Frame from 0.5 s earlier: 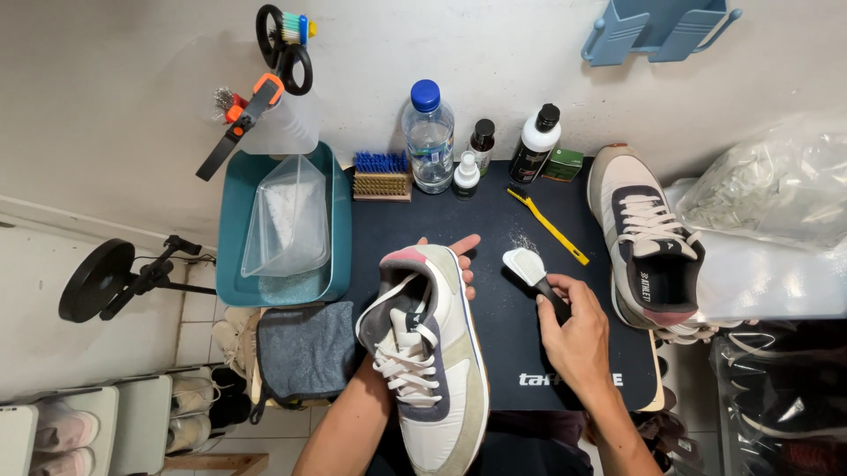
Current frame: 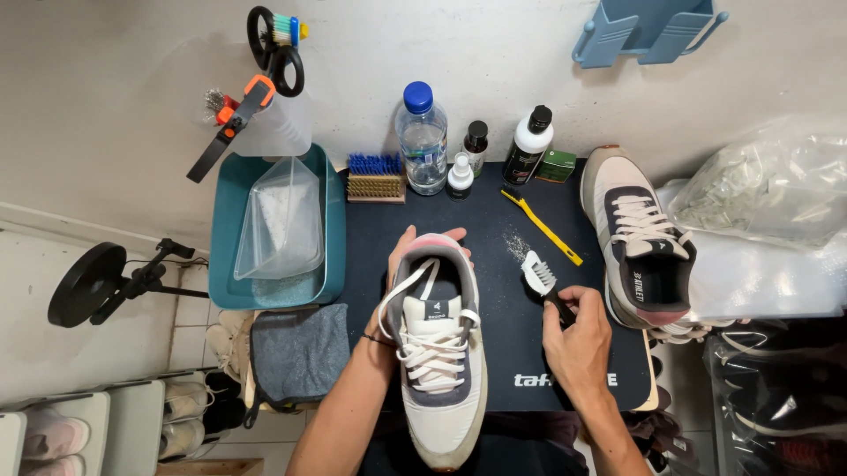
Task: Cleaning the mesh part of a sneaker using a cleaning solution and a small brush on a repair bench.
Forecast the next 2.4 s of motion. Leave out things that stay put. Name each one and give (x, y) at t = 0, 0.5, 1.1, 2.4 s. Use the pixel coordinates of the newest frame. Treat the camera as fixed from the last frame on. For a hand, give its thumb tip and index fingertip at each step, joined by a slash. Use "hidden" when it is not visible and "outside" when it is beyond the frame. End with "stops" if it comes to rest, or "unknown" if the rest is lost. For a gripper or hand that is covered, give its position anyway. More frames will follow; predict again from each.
white and grey sneaker with pink heel: (438, 350) (442, 355) (437, 361) (398, 350)
left hand: (413, 226)/(466, 231) (405, 226)/(454, 244) (403, 238)/(450, 252) (352, 247)/(409, 248)
right hand: (552, 306)/(563, 298) (530, 301)/(535, 275) (500, 282)/(477, 251) (273, 71)/(276, 81)

